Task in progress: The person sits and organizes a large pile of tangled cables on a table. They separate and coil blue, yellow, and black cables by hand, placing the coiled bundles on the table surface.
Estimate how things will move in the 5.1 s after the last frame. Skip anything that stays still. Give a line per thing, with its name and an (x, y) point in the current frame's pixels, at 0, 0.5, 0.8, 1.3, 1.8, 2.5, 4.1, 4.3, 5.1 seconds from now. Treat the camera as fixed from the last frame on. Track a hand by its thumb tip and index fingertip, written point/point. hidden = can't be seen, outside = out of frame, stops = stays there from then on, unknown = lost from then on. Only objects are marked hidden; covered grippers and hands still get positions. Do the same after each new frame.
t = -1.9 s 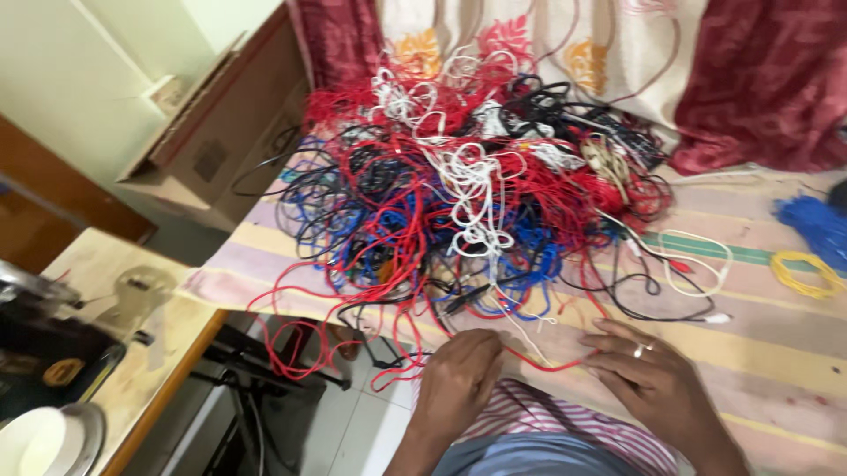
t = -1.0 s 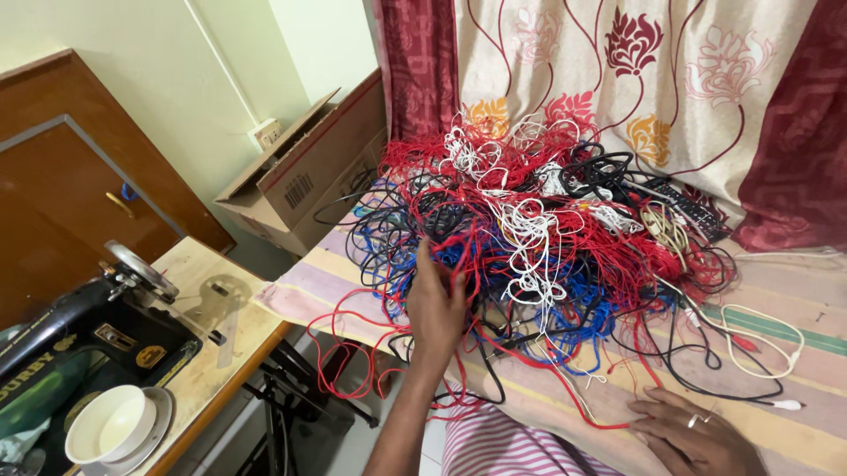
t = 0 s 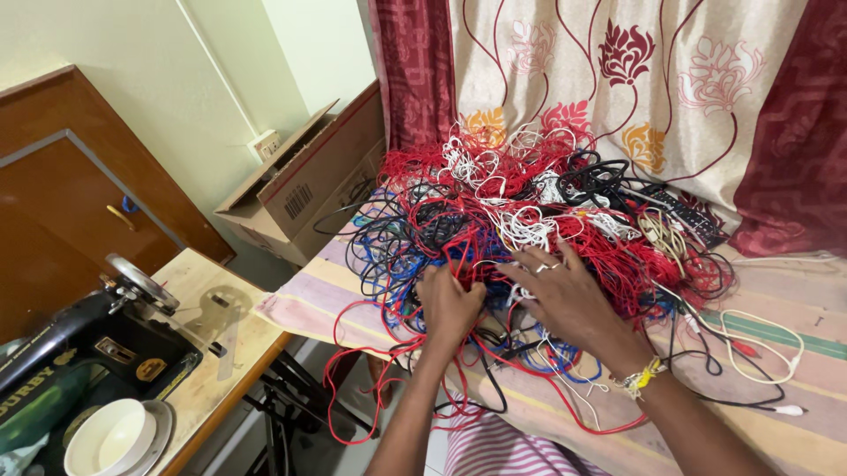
thick red cable: (423, 311) (420, 300) (435, 297) (451, 288) stops
tangled white cord: (527, 238) (541, 238) (553, 245) (553, 242) (547, 202) (676, 238) (607, 328) (608, 325) (691, 308)
tangle of thin red wire: (598, 249) (598, 249) (598, 249) (598, 249) (552, 227) (610, 209) (578, 231) (579, 233) (623, 243)
left hand: (480, 285)/(469, 277) (445, 266)/(437, 266) (457, 281)/(417, 255) (526, 306)/(487, 245) (513, 306)/(470, 265) (516, 240)/(508, 213) (560, 156)/(552, 151) (584, 161)/(576, 158) (568, 224)/(547, 208)
right hand: (526, 302)/(508, 267) (572, 286)/(563, 282) (579, 283)/(574, 276) (528, 232)/(526, 220) (566, 174)/(562, 167) (779, 200)/(768, 186) (593, 346)/(585, 342) (595, 342)/(586, 338) (767, 319)/(752, 300)

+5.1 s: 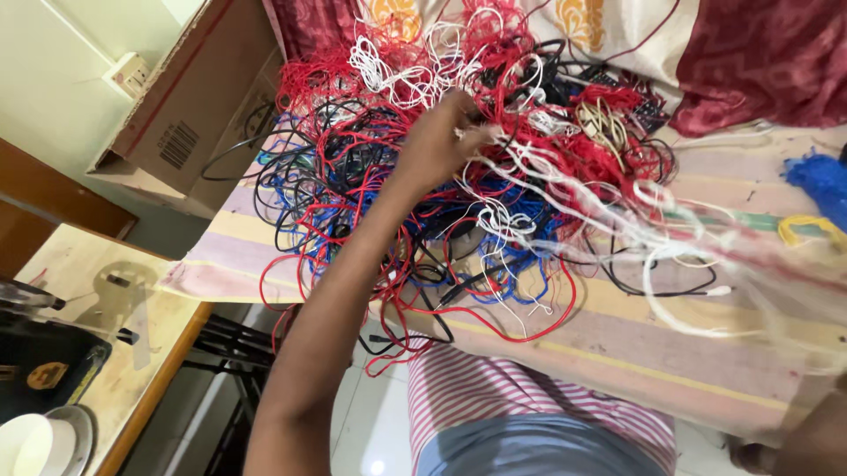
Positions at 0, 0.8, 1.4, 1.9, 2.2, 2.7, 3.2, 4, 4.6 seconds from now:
tangled white cord: (635, 225) (593, 300) stops
black cable with red clips: hidden hidden (585, 132) (530, 196) (558, 248) (519, 283) (568, 314) (562, 367) (551, 358)
tangle of thin red wire: (556, 152) (539, 151) (582, 121) (531, 165) stops
left hand: (497, 132)/(472, 115) outside/(496, 17) (520, 146)/(565, 131) (491, 201)/(493, 219) (516, 262)/(522, 239) (524, 269)/(533, 269) (495, 300)/(519, 310) (561, 371)/(555, 360) (551, 370)/(547, 352)
right hand: (716, 219)/(699, 198) (608, 202)/(621, 152) (682, 2)/(652, 22) (594, 165)/(575, 163) (574, 224)/(564, 214) (566, 288)/(545, 246) (633, 303)/(637, 285) (604, 352)/(596, 337) (585, 367)/(565, 337)

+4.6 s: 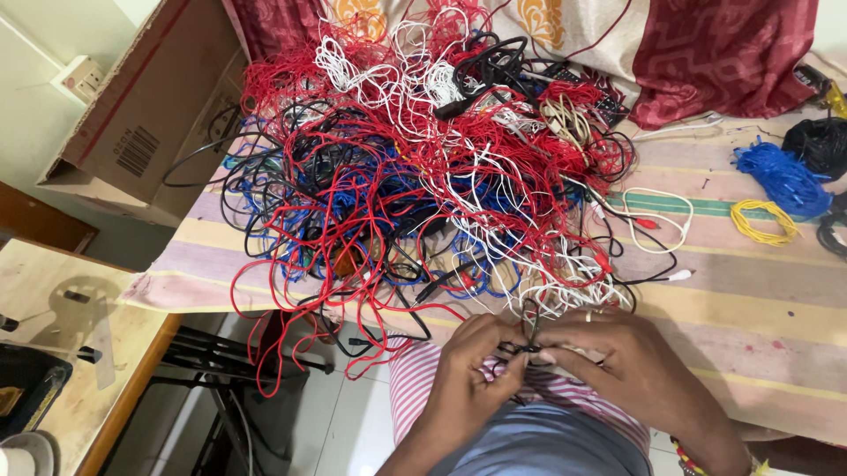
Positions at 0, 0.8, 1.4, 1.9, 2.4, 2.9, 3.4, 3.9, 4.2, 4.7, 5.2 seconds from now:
black cable with red clips: (523, 349) (535, 374) (524, 366) (511, 364) (510, 371) (506, 385) (497, 368) (525, 381) (515, 383) (512, 377) (504, 374)
left hand: (523, 361)/(519, 343) (512, 369)/(510, 361) (514, 354)/(519, 347) (498, 344)/(498, 343) (511, 360)/(498, 372) (480, 339)/(480, 350) (506, 362)/(494, 345) (524, 408)/(523, 396) (507, 412)/(515, 399) (489, 373)/(506, 349) (502, 380)/(510, 352)
right hand: (556, 356)/(536, 328) (575, 357)/(577, 337) (555, 353)/(558, 336) (548, 365)/(551, 351) (528, 391)/(545, 369) (544, 367)/(528, 350) (531, 380)/(524, 374) (564, 353)/(562, 342) (623, 328)/(620, 317) (552, 403)/(557, 376) (512, 388)/(518, 368)

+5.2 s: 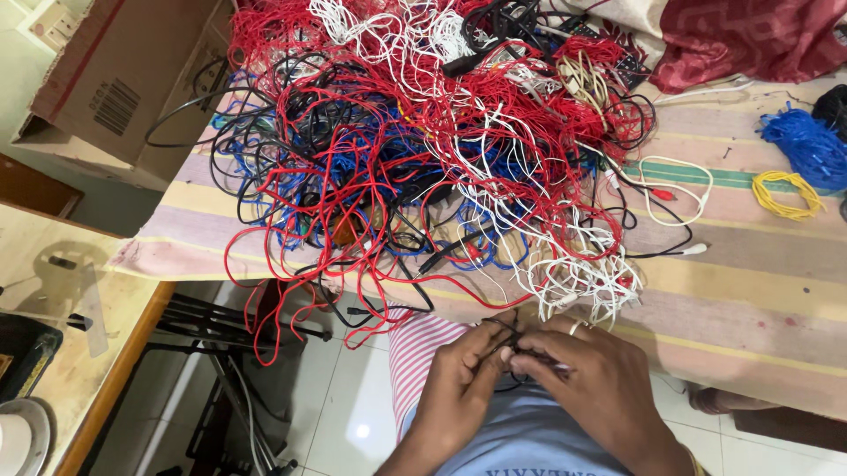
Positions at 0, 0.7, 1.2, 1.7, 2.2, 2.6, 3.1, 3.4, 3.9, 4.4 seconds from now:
black cable with red clips: (511, 349) (502, 346) (500, 352) (522, 359) (494, 391) (515, 407) (555, 365) (539, 329) (527, 278) (525, 285)
left hand: (509, 354)/(518, 326) (431, 316)/(444, 312) (422, 323)/(431, 318) (394, 320)/(405, 314) (411, 335)/(415, 327) (465, 347)/(472, 341) (528, 388)/(531, 347) (519, 309)/(529, 309) (500, 266)/(507, 266) (493, 273)/(502, 271)
right hand: (519, 363)/(526, 343) (575, 384)/(577, 379) (576, 396)/(568, 378) (770, 379)/(743, 400) (603, 426)/(579, 411) (613, 388)/(579, 379) (591, 326)/(556, 323) (591, 275)/(583, 194) (541, 288)/(551, 246) (552, 291)/(538, 272)

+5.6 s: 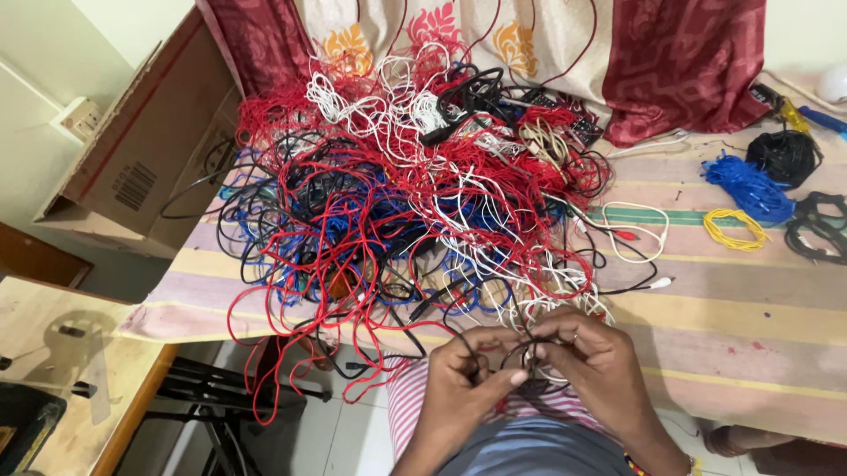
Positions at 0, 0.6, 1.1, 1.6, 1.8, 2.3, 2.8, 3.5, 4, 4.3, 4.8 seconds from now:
black cable with red clips: (519, 357) (495, 361) (484, 365) (493, 387) (515, 382) (518, 391) (527, 366) (517, 372) (514, 363) (517, 357) (518, 375)
left hand: (516, 370)/(513, 340) (470, 334)/(483, 328) (452, 336)/(472, 328) (468, 395)/(455, 345) (522, 424)/(492, 335) (487, 420)/(487, 387) (490, 390)/(490, 377) (501, 394)/(513, 371) (497, 364)/(495, 357) (509, 362)/(509, 360) (520, 392)/(518, 383)
right hand: (543, 349)/(535, 332) (526, 401)/(516, 323) (494, 433)/(481, 352) (590, 348)/(547, 367) (597, 340)/(555, 379) (595, 389)/(579, 365) (610, 361)/(608, 359) (567, 360)/(565, 361) (544, 380)/(568, 366) (509, 393)/(533, 365) (543, 406)/(550, 378)

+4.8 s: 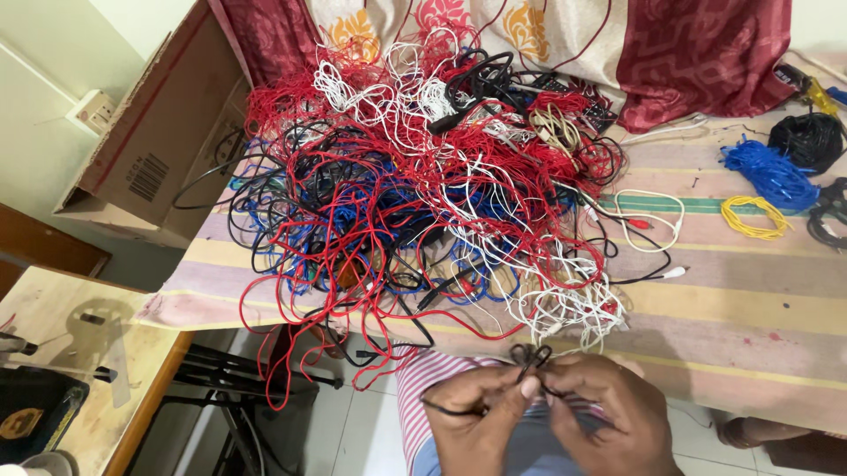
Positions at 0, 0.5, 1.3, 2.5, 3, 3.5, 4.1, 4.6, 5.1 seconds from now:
black cable with red clips: (527, 368) (524, 376) (500, 366) (583, 392) (595, 364) (536, 387) (558, 373) (541, 382) (596, 351)
left hand: (528, 385)/(526, 375) (506, 350)/(512, 360) (508, 350)/(507, 350) (537, 413)/(531, 416) (543, 395)/(560, 402) (484, 336)/(515, 309) (505, 328)/(528, 313) (484, 346)/(474, 344) (525, 375)/(504, 373)
right hand: (551, 399)/(559, 371) (601, 370)/(599, 367) (533, 390)/(528, 358) (570, 371)/(554, 354) (598, 308)/(591, 299) (533, 414)/(524, 410) (583, 429)/(567, 375) (615, 440)/(601, 404) (680, 365)/(665, 344)

